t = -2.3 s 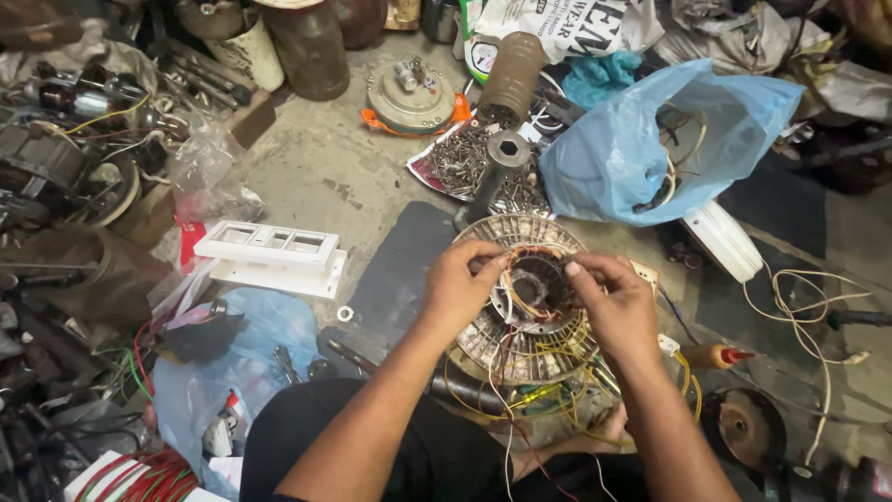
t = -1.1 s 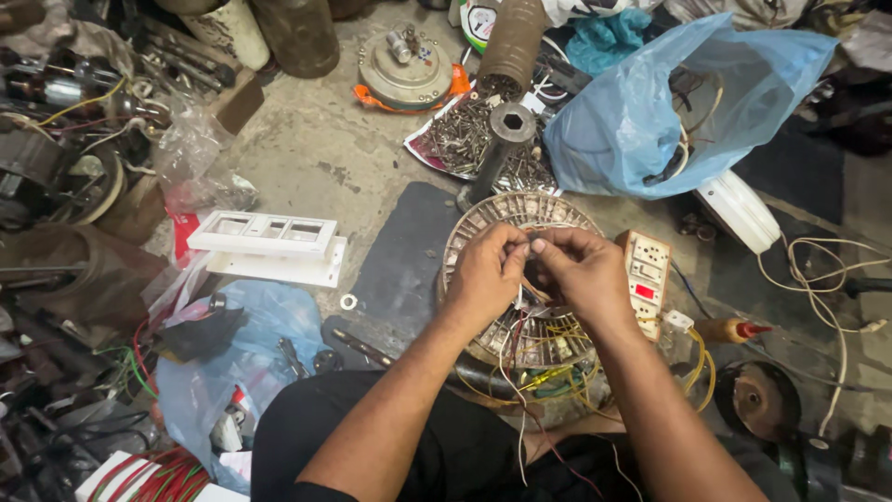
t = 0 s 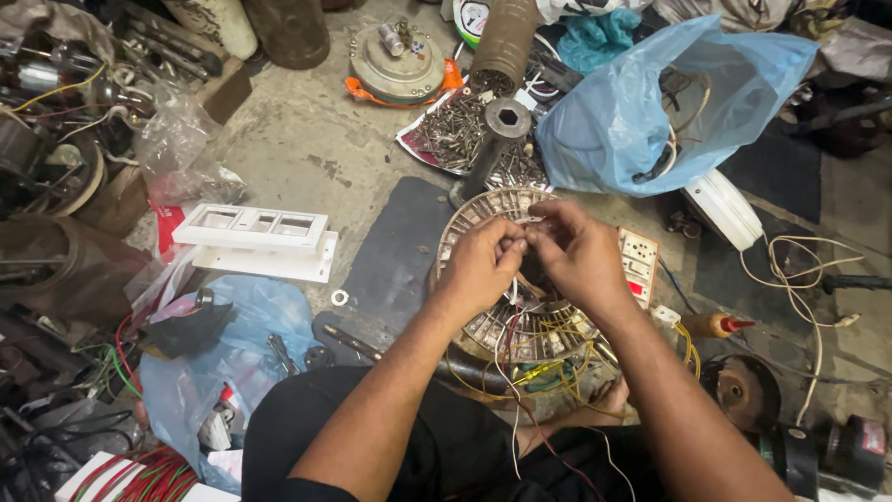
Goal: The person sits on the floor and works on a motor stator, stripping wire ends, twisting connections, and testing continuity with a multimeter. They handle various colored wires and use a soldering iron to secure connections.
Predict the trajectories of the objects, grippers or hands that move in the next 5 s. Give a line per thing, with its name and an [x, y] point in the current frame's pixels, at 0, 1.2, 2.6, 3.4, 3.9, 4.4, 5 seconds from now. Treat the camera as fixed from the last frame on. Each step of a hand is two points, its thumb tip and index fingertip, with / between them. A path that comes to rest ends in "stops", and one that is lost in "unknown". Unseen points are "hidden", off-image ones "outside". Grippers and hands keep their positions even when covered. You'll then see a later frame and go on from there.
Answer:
right hand: [535, 239]/[535, 213] [567, 231]/[566, 212] [529, 240]/[528, 242] [535, 248]/[523, 233] [609, 173]/[612, 154] [598, 182]/[596, 168] [538, 243]/[534, 242]

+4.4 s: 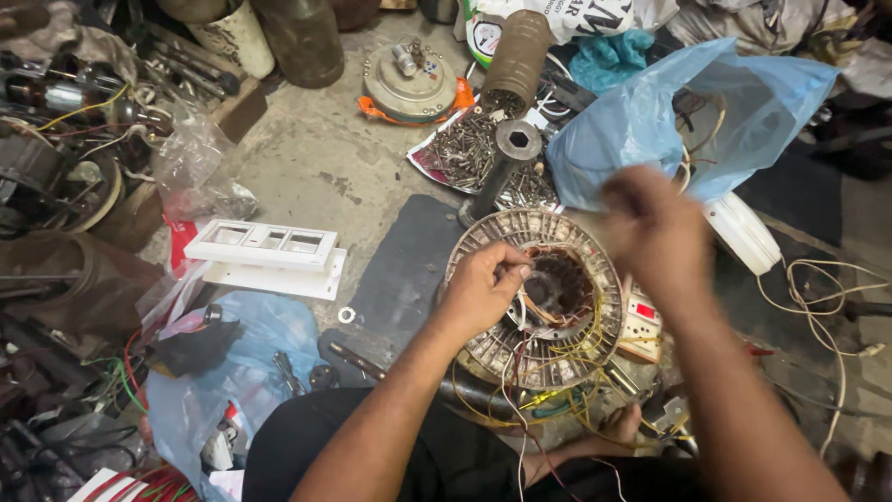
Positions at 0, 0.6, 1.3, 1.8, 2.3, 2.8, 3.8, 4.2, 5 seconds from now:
bundle of red, white and black stator lead wires: [520, 416] [520, 416] [520, 416] [520, 416] [520, 416] [520, 416] [520, 416] [520, 416] [543, 428]
left hand: [525, 271]/[523, 266] [531, 264]/[525, 260] [529, 269]/[527, 264] [534, 271]/[532, 262] [529, 269]/[528, 264] [529, 270]/[529, 263] [531, 266]/[526, 262] [530, 266]/[525, 262] [527, 349]/[525, 347]
right hand: [609, 201]/[607, 186] [547, 260]/[543, 258] [546, 269]/[546, 259] [622, 287]/[618, 269] [553, 263]/[549, 245] [545, 271]/[543, 258] [594, 247]/[587, 246] [546, 260]/[544, 259] [714, 354]/[708, 355]

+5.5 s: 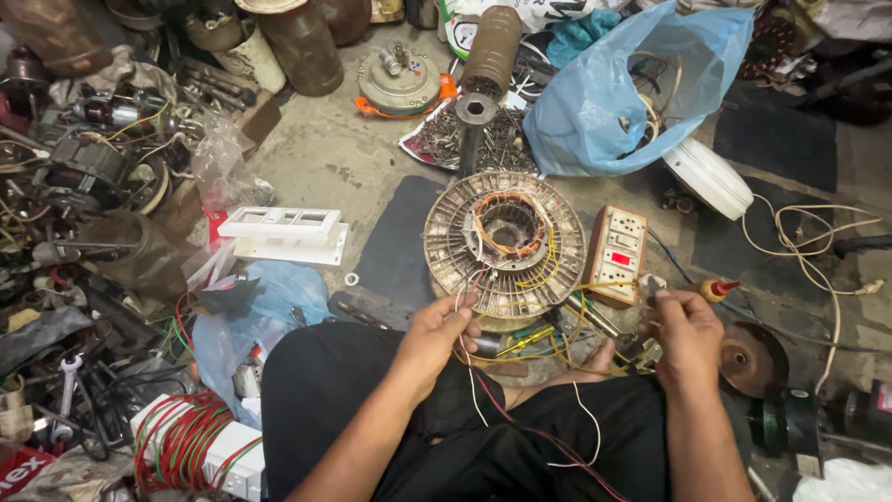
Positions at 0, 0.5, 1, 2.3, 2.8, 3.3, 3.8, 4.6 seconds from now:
bundle of red, white and black stator lead wires: [471, 370] [488, 388] [526, 385] [505, 251] [520, 246] [514, 232] [502, 254] [519, 254]
left hand: [464, 310]/[477, 306] [465, 319]/[478, 320] [467, 315]/[474, 320] [505, 263]/[487, 255] [504, 262]/[491, 254] [500, 259]/[496, 239] [446, 213]/[451, 189] [494, 217]/[500, 210]
right hand: [656, 291]/[654, 293] [585, 244]/[596, 243] [575, 415]/[569, 423] [574, 185]/[580, 178] [537, 195]/[542, 226] [540, 182]/[533, 177] [529, 191]/[531, 183] [618, 242]/[608, 246]

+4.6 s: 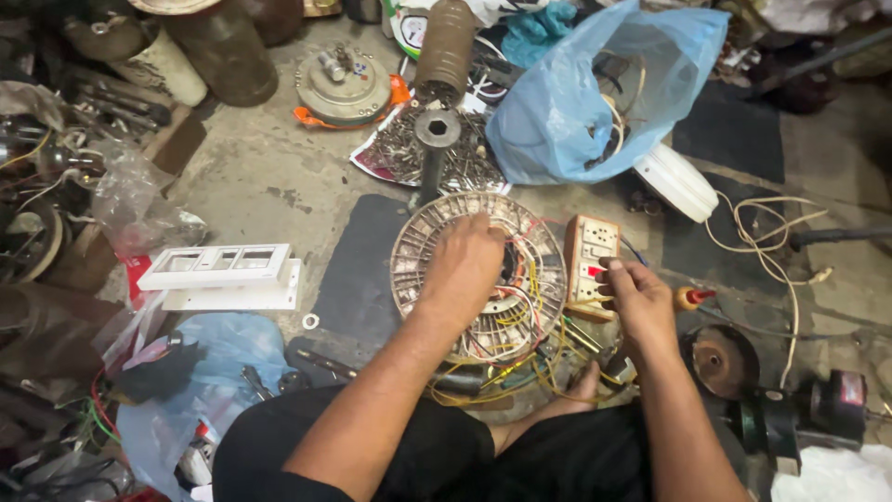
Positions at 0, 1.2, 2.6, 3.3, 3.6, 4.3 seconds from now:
black test probe with yellow lead: hidden hidden [600, 346] [596, 412] [632, 375] [384, 264]
black test probe with yellow lead: hidden hidden [577, 349] [597, 394] [646, 371] [406, 290]
left hand: [485, 251]/[492, 241] [386, 329]/[378, 306] [445, 356]/[430, 346] outside/[555, 500] [565, 457]/[567, 414] [395, 296]/[407, 294]
right hand: [615, 263]/[603, 265] [564, 268]/[561, 256] [590, 367]/[580, 359] [598, 418]/[572, 413] [641, 426]/[617, 416] [637, 271]/[645, 255]

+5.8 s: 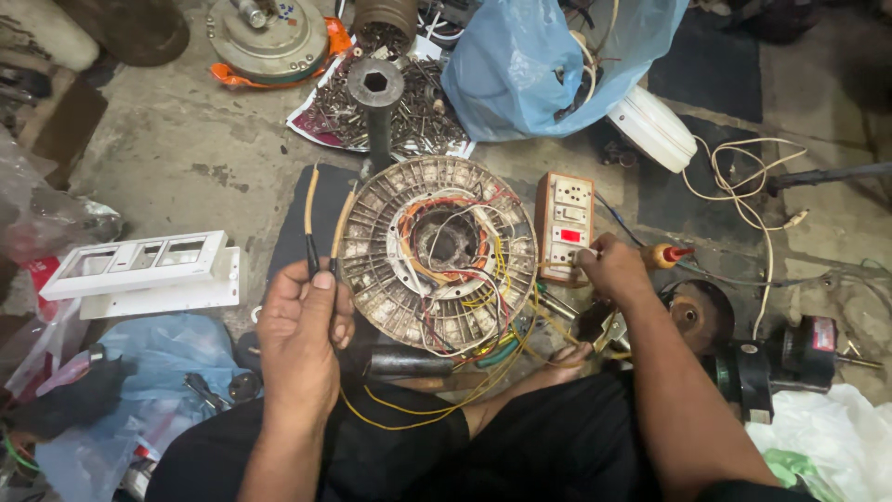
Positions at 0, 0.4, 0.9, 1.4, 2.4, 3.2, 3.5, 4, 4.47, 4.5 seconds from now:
black test probe with yellow lead: [311, 247] [284, 245] [250, 246] [245, 255] [286, 284] [272, 244] [326, 243] [316, 234] [308, 233] [306, 235]
black test probe with yellow lead: [333, 265] [308, 264] [271, 264] [270, 265] [329, 293] [626, 266] [599, 270] [580, 283] stops
white plug with yellow wires: [592, 255] [597, 260] [607, 232] [598, 250] [567, 254] [585, 284] [585, 284] hidden hidden hidden
left hand: [325, 274]/[330, 267] [299, 270]/[306, 264] [263, 283]/[274, 274] [261, 279]/[265, 278] [315, 313]/[318, 303] [274, 274]/[267, 243] [310, 262]/[314, 248] [305, 250]/[307, 237] [299, 250]/[299, 235] [298, 250]/[299, 235]
right hand: [580, 252]/[594, 250] [604, 255]/[621, 255] [607, 241]/[625, 232] [598, 250]/[605, 253] [561, 247]/[584, 250] [642, 291]/[618, 285] [612, 283]/[599, 286] [600, 297]/[587, 301] stops

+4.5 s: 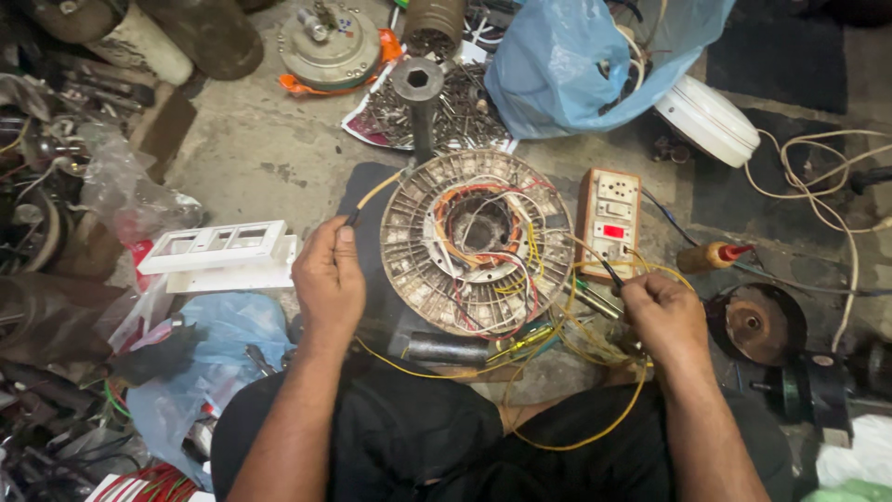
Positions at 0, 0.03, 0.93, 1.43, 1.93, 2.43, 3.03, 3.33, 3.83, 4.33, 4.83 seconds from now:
black test probe with yellow lead: [354, 215] [352, 216] [354, 232] [354, 231] [353, 230] [357, 232] [356, 230] [355, 231] [356, 232] [355, 231] [374, 237]
black test probe with yellow lead: [612, 272] [612, 273] [608, 274] [610, 273] [609, 273] [608, 273] [609, 272] [616, 268] [609, 274] [611, 275] [646, 254]
left hand: [345, 228]/[346, 216] [344, 228]/[346, 216] [343, 244]/[346, 233] [343, 242]/[346, 231] [343, 242]/[344, 231] [346, 244]/[349, 233] [346, 241]/[349, 230] [345, 242]/[347, 231] [347, 243]/[349, 232] [346, 243]/[348, 232] [362, 254]/[364, 240]
right hand: [632, 288]/[623, 295] [632, 289]/[623, 296] [628, 290]/[621, 299] [630, 289]/[621, 296] [630, 290]/[620, 295] [629, 289]/[620, 296] [629, 291]/[619, 297] [635, 288]/[627, 290] [629, 290]/[619, 295] [629, 290]/[619, 296] [647, 271]/[638, 268]

